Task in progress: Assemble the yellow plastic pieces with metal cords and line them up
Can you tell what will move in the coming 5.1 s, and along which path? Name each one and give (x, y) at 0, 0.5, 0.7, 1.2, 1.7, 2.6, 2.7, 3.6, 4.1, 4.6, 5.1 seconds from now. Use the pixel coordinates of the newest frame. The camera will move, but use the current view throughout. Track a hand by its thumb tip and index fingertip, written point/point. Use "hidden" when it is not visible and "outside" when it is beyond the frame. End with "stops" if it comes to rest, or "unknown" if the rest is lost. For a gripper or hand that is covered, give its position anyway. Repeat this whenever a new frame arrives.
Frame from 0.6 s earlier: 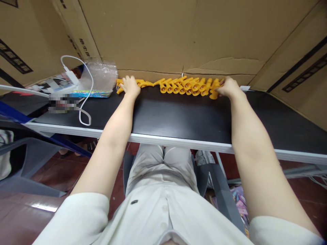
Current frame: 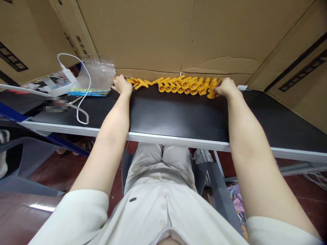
yellow T-handle corkscrew: (142, 84) (142, 84) (142, 84) (142, 84) (140, 94) (151, 79) (149, 74) (165, 87) (168, 88) stops
yellow plastic corkscrew sleeve: (212, 92) (212, 92) (212, 92) (212, 92) (212, 92) (214, 88) (218, 85) (188, 89) (185, 88) (181, 88) (182, 88)
left hand: (126, 83)/(127, 77) (126, 81)/(127, 75) (134, 85)/(132, 83) (141, 83)/(142, 78) (145, 88)/(148, 85) (151, 85)/(151, 83) (149, 81)/(150, 78) (159, 90)/(161, 85) (163, 90)/(165, 86) stops
right hand: (214, 90)/(214, 89) (212, 91)/(214, 87) (212, 91)/(214, 88) (212, 91)/(215, 87) (211, 91)/(214, 87) (209, 96)/(215, 91) (213, 93)/(221, 85) (187, 94)/(186, 88) (182, 93)/(182, 83) (180, 92)/(187, 89) (181, 80)/(184, 91)

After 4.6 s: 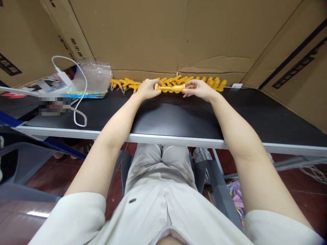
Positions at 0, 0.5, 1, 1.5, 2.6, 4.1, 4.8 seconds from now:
left hand: (158, 91)/(161, 87) (158, 91)/(161, 87) (160, 89)/(162, 86) (161, 89)/(162, 84) stops
right hand: (177, 92)/(183, 88) (177, 80)/(181, 90) (179, 76)/(181, 91) (180, 74)/(179, 91) (181, 76)/(185, 88) (176, 83)/(185, 88) (180, 81)/(184, 85)

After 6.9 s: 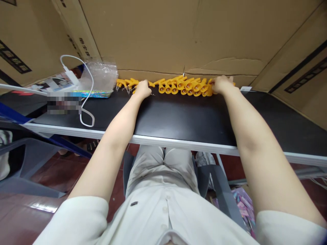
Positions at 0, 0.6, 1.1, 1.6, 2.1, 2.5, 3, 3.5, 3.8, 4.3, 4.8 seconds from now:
yellow T-handle corkscrew: (138, 91) (138, 92) (151, 87) (158, 84) (162, 85) (166, 88) (170, 87) stops
yellow plastic corkscrew sleeve: hidden (211, 93) (214, 91) (195, 82) (185, 91) (187, 89) (185, 90) (182, 90) (184, 89) (184, 88) (181, 89)
left hand: (145, 90)/(148, 85) (141, 97)/(140, 88) (148, 91)/(151, 87) (156, 87)/(159, 83) (160, 92)/(163, 88) (160, 93)/(165, 87) (164, 90)/(169, 83) (162, 92)/(166, 87) stops
right hand: (213, 85)/(210, 85) (214, 89)/(213, 89) (210, 97)/(214, 95) (194, 87)/(193, 80) (185, 96)/(183, 91) (183, 93)/(183, 89) (181, 94)/(181, 89) (182, 97)/(184, 87) (183, 81)/(185, 92) (185, 79)/(184, 89) (180, 83)/(185, 91)

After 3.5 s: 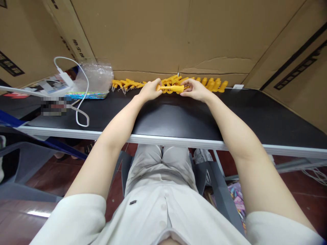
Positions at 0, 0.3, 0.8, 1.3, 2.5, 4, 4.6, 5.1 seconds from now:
yellow T-handle corkscrew: (163, 88) (164, 88) (164, 87) (164, 88) (164, 87) (164, 88) (165, 79) (166, 74)
yellow plastic corkscrew sleeve: (177, 88) (179, 88) (179, 87) (176, 88) (176, 87) (176, 88) (181, 77) (172, 78)
left hand: (158, 92)/(161, 87) (159, 92)/(162, 87) (159, 92)/(163, 87) (159, 93)/(162, 87) (162, 91)/(162, 86) (161, 92)/(161, 87) (159, 86)/(157, 69) (151, 88)/(152, 80)
right hand: (178, 96)/(179, 86) (178, 80)/(181, 91) (179, 78)/(179, 88) (174, 82)/(180, 89) (177, 86)/(179, 86) (177, 86)/(179, 85) (178, 76)/(182, 73) (171, 81)/(166, 77)

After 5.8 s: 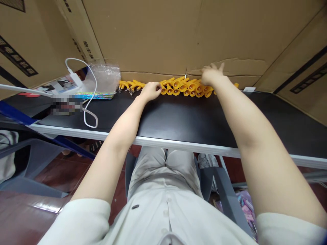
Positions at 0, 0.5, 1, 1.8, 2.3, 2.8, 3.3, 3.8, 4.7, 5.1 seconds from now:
yellow T-handle corkscrew: hidden hidden (134, 85) (134, 85) (132, 85) (131, 66) (134, 72) (140, 74) (164, 80) (164, 81)
yellow plastic corkscrew sleeve: hidden hidden hidden (219, 92) (219, 92) (218, 93) (218, 93) (229, 78) (182, 95) (183, 94)
left hand: (158, 91)/(161, 91) (159, 92)/(161, 94) (161, 93)/(162, 96) (146, 92)/(137, 81) (142, 88)/(141, 87) (134, 74)/(132, 71) (139, 71)/(139, 73) (139, 66)/(147, 72) (164, 65)/(168, 75) (163, 67)/(169, 75)
right hand: (202, 81)/(197, 76) (215, 95)/(212, 93) unknown

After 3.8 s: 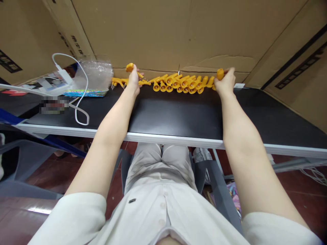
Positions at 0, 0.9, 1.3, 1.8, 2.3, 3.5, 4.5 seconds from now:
yellow T-handle corkscrew: (133, 70) (157, 76) (157, 77) (156, 75) (162, 81) (162, 85) (163, 86)
yellow plastic corkscrew sleeve: (220, 74) (175, 92) (176, 90) (176, 88) stops
left hand: (132, 62)/(140, 68) (156, 60)/(161, 71) (156, 63)/(162, 71) (155, 60)/(160, 70) (159, 64)/(164, 74) (158, 90)/(160, 84) (158, 92)/(161, 85)
right hand: (215, 80)/(221, 73) (174, 97)/(175, 96) (173, 97)/(175, 95) (171, 93)/(175, 92) (174, 92)/(175, 91) (172, 91)/(178, 83) (176, 74)/(177, 90)

